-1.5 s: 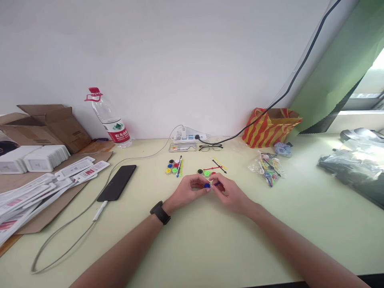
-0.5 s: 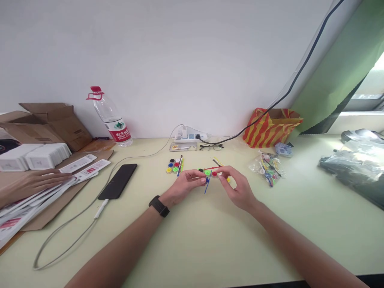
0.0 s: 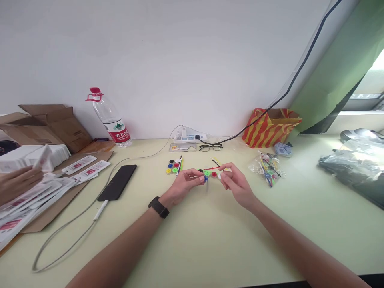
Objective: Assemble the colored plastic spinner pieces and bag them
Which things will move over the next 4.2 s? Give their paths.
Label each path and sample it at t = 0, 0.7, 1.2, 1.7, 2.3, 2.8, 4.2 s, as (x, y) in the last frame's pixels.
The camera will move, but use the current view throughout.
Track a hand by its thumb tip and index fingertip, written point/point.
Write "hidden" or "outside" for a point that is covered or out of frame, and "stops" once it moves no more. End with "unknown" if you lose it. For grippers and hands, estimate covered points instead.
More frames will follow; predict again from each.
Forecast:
right hand: (225, 171)/(220, 173) (212, 186)/(214, 185) (222, 182)/(223, 165) (224, 174)/(222, 171) (217, 187)/(209, 172) (218, 184)/(212, 173) (215, 184)/(215, 178)

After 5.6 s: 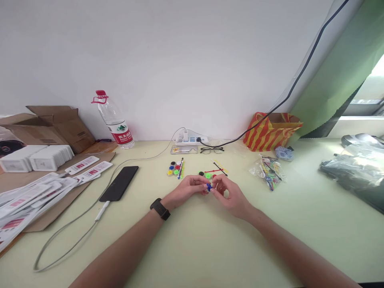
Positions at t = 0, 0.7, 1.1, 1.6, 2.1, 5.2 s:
right hand: (213, 191)/(212, 186) (214, 188)/(210, 183) (214, 189)/(209, 182) (213, 188)/(211, 186) (213, 190)/(211, 187) (237, 177)/(237, 179)

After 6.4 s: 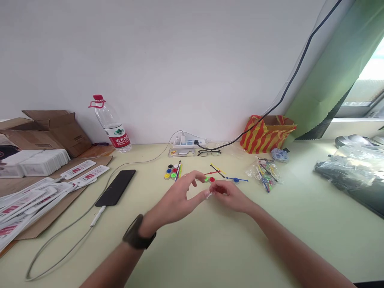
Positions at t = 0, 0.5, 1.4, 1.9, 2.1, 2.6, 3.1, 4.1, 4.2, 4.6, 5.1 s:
white spinner stick: (213, 196) (207, 192) stops
yellow spinner base: (220, 186) (220, 186) (220, 186) (220, 186) (220, 186) (220, 186) (220, 186) (220, 186) (220, 186) (219, 186) (204, 191)
left hand: (208, 193)/(208, 185) (206, 198)/(207, 196) (205, 203)/(207, 199) (191, 194)/(198, 181) (194, 189)/(197, 181) (185, 174)/(187, 177) (186, 175)/(188, 179) (188, 176)/(190, 180) (188, 176)/(190, 180) (189, 177)/(191, 181) (205, 196)/(206, 185)
right hand: (214, 194)/(211, 196) (212, 193)/(210, 194) (215, 194)/(211, 196) (221, 175)/(217, 183) (228, 169)/(227, 174) (226, 175)/(223, 176) (225, 176)/(223, 182) (233, 167)/(234, 160) (231, 170)/(228, 165) (223, 185)/(223, 188) (208, 193)/(203, 192)

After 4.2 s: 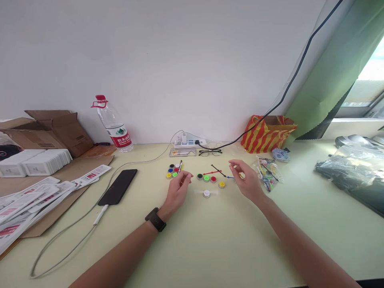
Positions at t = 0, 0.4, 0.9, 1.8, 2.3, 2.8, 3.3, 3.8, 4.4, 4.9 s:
yellow spinner base: (222, 184) (221, 184) (206, 188) (202, 185) (206, 197) stops
yellow spinner stick: hidden hidden hidden hidden hidden (209, 190) (203, 195) (207, 196) stops
left hand: (191, 175)/(192, 179) (191, 175)/(193, 180) (207, 195)/(208, 183) (204, 188)/(207, 183) (208, 202)/(210, 197) (207, 196)/(208, 191) (205, 198)/(207, 198) (206, 205)/(207, 203) (206, 201)/(207, 193) (196, 183)/(198, 185)
right hand: (233, 168)/(230, 164) (225, 184)/(224, 187) (211, 191)/(205, 190) (226, 191)/(219, 192) (224, 180)/(213, 178) (213, 184)/(215, 185) (209, 197)/(212, 196) (210, 197)/(211, 197) (215, 185)/(214, 180) (227, 171)/(226, 177)

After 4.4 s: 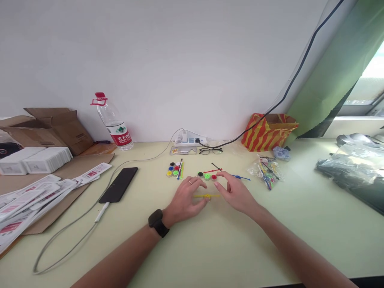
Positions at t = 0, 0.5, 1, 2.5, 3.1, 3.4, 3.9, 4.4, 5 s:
red spinner stick: (211, 170) (211, 170) (211, 170) (208, 173) (205, 179) (204, 178) (195, 178) (204, 184) (201, 177)
left hand: (207, 199)/(208, 192) (196, 181)/(198, 183) (192, 175)/(194, 181) (196, 176)/(197, 169) (193, 180)/(194, 188) (191, 180)/(192, 186) (192, 182)/(193, 187) (195, 182)/(192, 192) (197, 180)/(201, 178)
right hand: (215, 184)/(215, 178) (228, 169)/(227, 176) (226, 181)/(216, 171) (223, 178)/(217, 178) (221, 180)/(215, 179) (218, 183)/(214, 179) (217, 183)/(216, 185) (215, 186)/(211, 186) (214, 189)/(210, 182)

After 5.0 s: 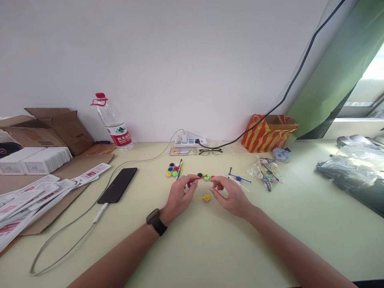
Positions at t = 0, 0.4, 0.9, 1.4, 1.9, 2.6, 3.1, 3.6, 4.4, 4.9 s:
yellow spinner base: (206, 198) (218, 193) hidden hidden hidden (233, 181) (233, 181) (233, 181) (233, 181) hidden
yellow spinner stick: (203, 198) (213, 195) hidden hidden hidden hidden (233, 180) (233, 180) (233, 180) hidden
red spinner stick: (200, 178) (196, 179) (195, 184) (203, 185) (204, 190) (204, 194) (204, 195) (206, 194) (203, 196) (192, 214)
red spinner base: (213, 178) (213, 178) (213, 177) (207, 195) (207, 195) (207, 195) (207, 197) (207, 198) (207, 197) (196, 212)
left hand: (196, 181)/(201, 179) (197, 181)/(200, 179) (200, 185)/(205, 181) (203, 188)/(204, 187) (204, 192)/(211, 191) (202, 198)/(208, 200) (208, 198)/(205, 201) (207, 196)/(204, 198) (207, 200)/(211, 199) (198, 183)/(200, 178)
right hand: (213, 190)/(209, 183) (218, 195)/(216, 197) (222, 190)/(211, 181) (215, 187)/(216, 186) (212, 186)/(212, 187) (211, 195)/(211, 194) (210, 196)/(209, 196) (212, 192)/(213, 192) (215, 194)/(210, 196) (221, 175)/(216, 181)

